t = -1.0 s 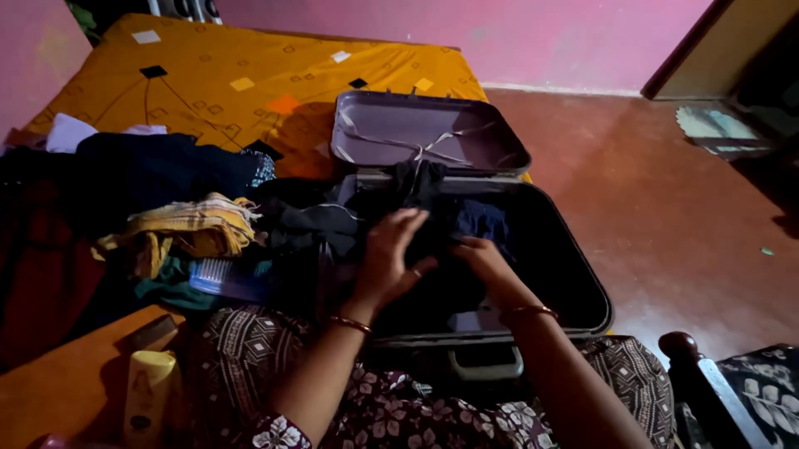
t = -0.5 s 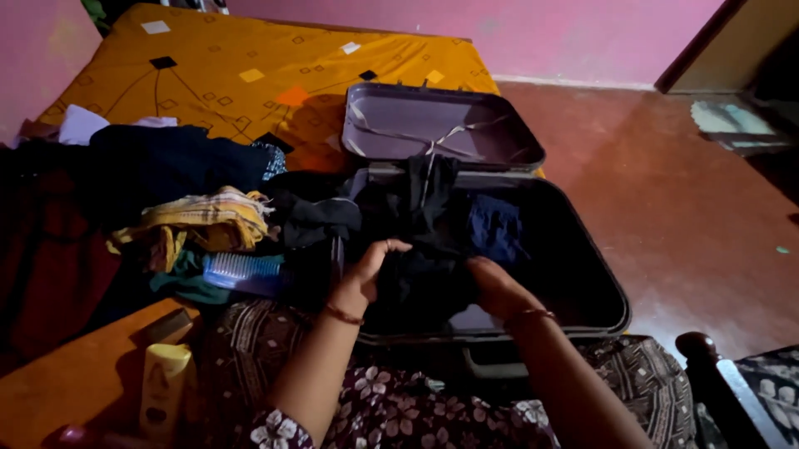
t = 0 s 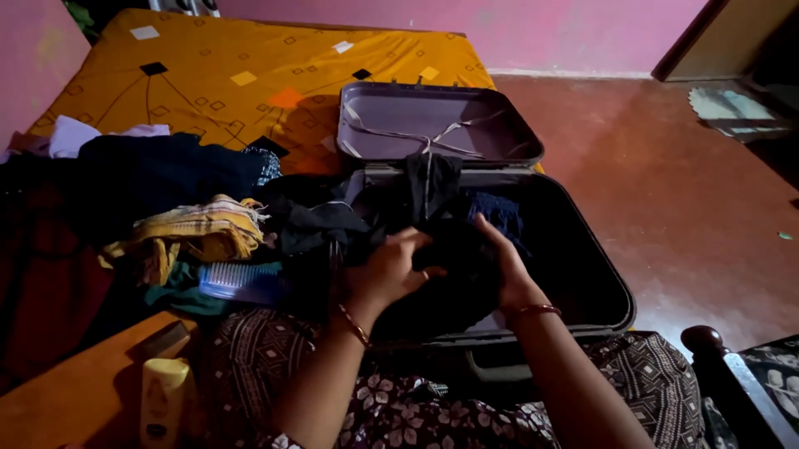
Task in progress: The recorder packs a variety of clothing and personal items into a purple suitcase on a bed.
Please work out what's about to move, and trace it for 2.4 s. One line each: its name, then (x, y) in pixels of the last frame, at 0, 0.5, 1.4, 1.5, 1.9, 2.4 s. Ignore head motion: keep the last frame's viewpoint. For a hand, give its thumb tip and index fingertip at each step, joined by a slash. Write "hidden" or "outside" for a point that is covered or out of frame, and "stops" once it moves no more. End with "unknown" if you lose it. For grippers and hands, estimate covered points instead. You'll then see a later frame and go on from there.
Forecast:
black garment: (452, 274) (418, 276) (463, 263) (477, 258) (530, 260) (583, 257)
left hand: (436, 262)/(424, 234) (394, 226)/(410, 232) (421, 250)/(406, 211) (452, 255)/(438, 218) (486, 201)/(478, 206) (556, 222)/(526, 201)
right hand: (478, 218)/(447, 231) (438, 243)/(456, 228) (521, 209)/(515, 205) (516, 209)/(508, 207) (584, 208)/(580, 207) (666, 204)/(682, 192)

